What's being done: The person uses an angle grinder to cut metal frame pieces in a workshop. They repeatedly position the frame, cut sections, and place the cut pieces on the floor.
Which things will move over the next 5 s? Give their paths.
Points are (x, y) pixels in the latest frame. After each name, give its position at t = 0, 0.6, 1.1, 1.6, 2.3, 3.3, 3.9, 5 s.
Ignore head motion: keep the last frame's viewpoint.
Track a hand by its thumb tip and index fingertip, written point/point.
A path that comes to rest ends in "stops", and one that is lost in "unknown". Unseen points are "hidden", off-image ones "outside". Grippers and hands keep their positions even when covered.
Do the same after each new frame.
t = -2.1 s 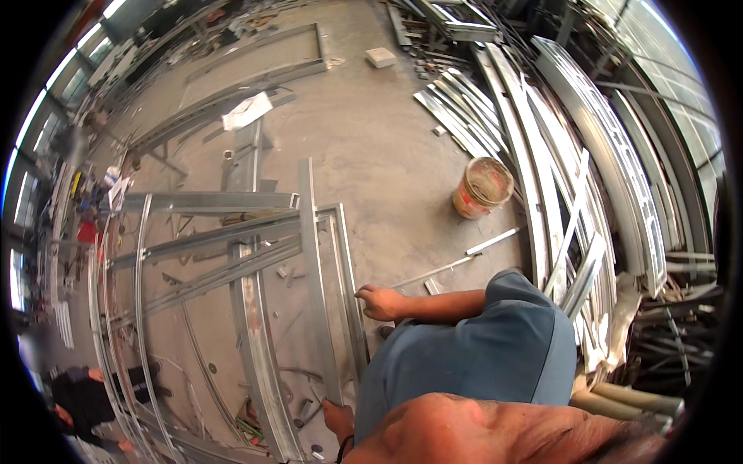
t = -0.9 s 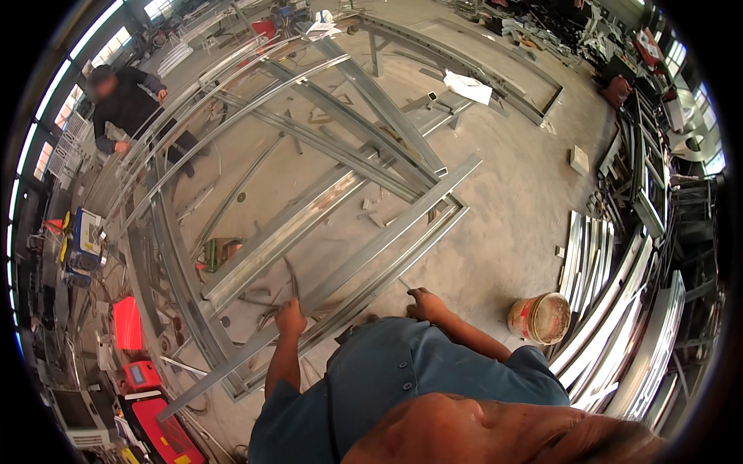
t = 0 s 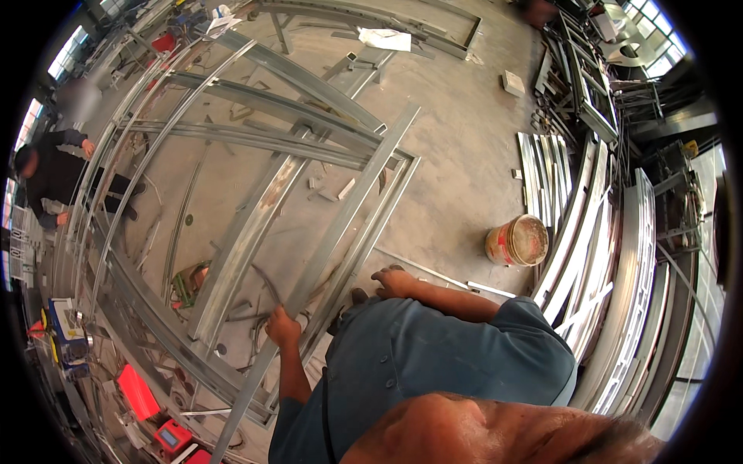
long galvanized steel bar: (308, 282) (307, 286) (303, 299) (303, 297) (304, 301) (266, 366) stops
left hand: (287, 319)/(280, 306) (289, 319)/(282, 306) (297, 328)/(275, 313) (307, 343)/(283, 340) (313, 342)/(289, 344) (333, 353)/(318, 357) (381, 395)/(378, 400) (399, 453)/(399, 451)
right hand: (379, 293)/(374, 278) (378, 304)/(375, 289) (347, 299)/(340, 287) (322, 278)/(312, 269) (333, 269)/(318, 253) (324, 269)/(307, 254) (304, 369)/(287, 367) (263, 446)/(248, 443)

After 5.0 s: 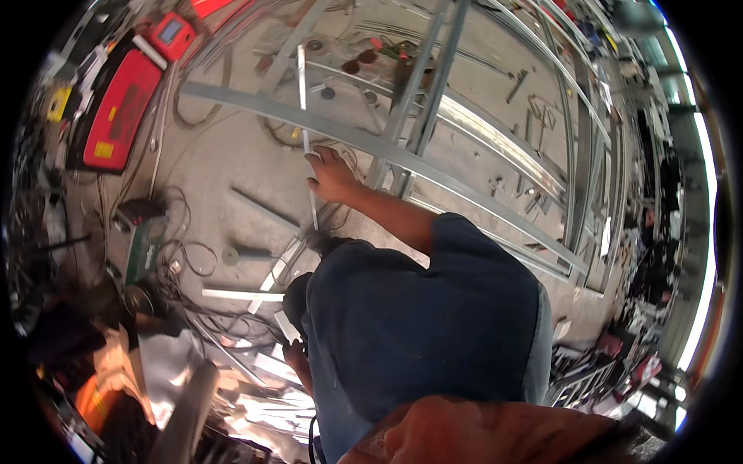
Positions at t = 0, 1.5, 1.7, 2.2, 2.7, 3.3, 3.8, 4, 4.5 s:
left hand: (299, 340)/(293, 336) (139, 170)/(142, 167) (133, 151)/(137, 150) (150, 85)/(157, 83) (180, 60)/(185, 58) (198, 175)/(216, 179) (315, 264)/(333, 267) (354, 287)/(368, 288) (470, 322)/(476, 316)
right hand: (313, 181)/(312, 157) (178, 74)/(191, 55) (174, 60)/(187, 43) (179, 58)/(194, 53) (167, 115)/(184, 116) (204, 211)/(220, 223) (269, 313)/(269, 317) (266, 321)/(263, 318) (419, 371)/(415, 370)

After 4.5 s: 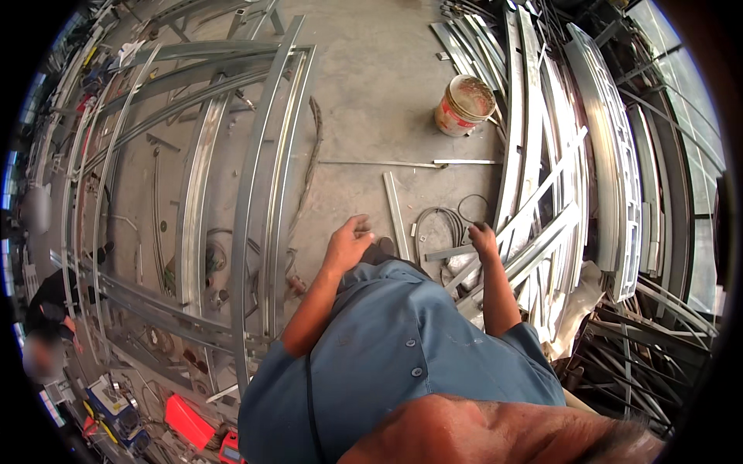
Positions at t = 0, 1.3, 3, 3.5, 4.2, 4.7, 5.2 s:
shorter shiny rectangular steel tube: hidden hidden outside outside outside outside (126, 3)
left hand: (364, 237)/(359, 220) (254, 11)/(236, 22) unknown
right hand: (461, 226)/(462, 224) (438, 17)/(438, 19) outside outside outside outside outside/(126, 6)

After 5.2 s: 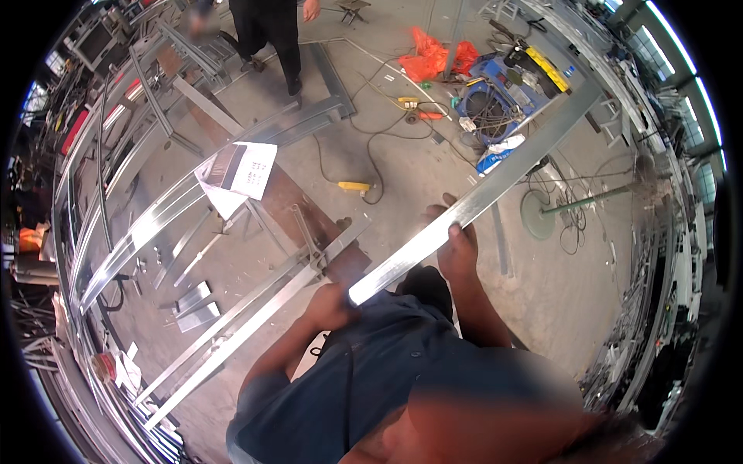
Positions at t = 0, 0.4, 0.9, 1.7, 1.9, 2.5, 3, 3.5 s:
shorter shiny rectangular steel tube: (476, 203) (443, 118) (361, 59) (255, 54) (232, 77) (164, 95) (164, 115) (167, 102)
left hand: (356, 312)/(358, 277) (416, 234)/(396, 207) (411, 147)/(381, 141) (328, 73)/(307, 87) (298, 71)/(276, 88) (176, 100)/(163, 112) (171, 110)/(168, 119) (177, 105)/(173, 115)
right hand: (451, 227)/(442, 199) (441, 125)/(426, 122) (380, 68)/(368, 72) (278, 42)/(268, 53) (258, 45)/(248, 55) (190, 62)/(187, 69) (169, 105)/(174, 109) (173, 96)/(167, 90)

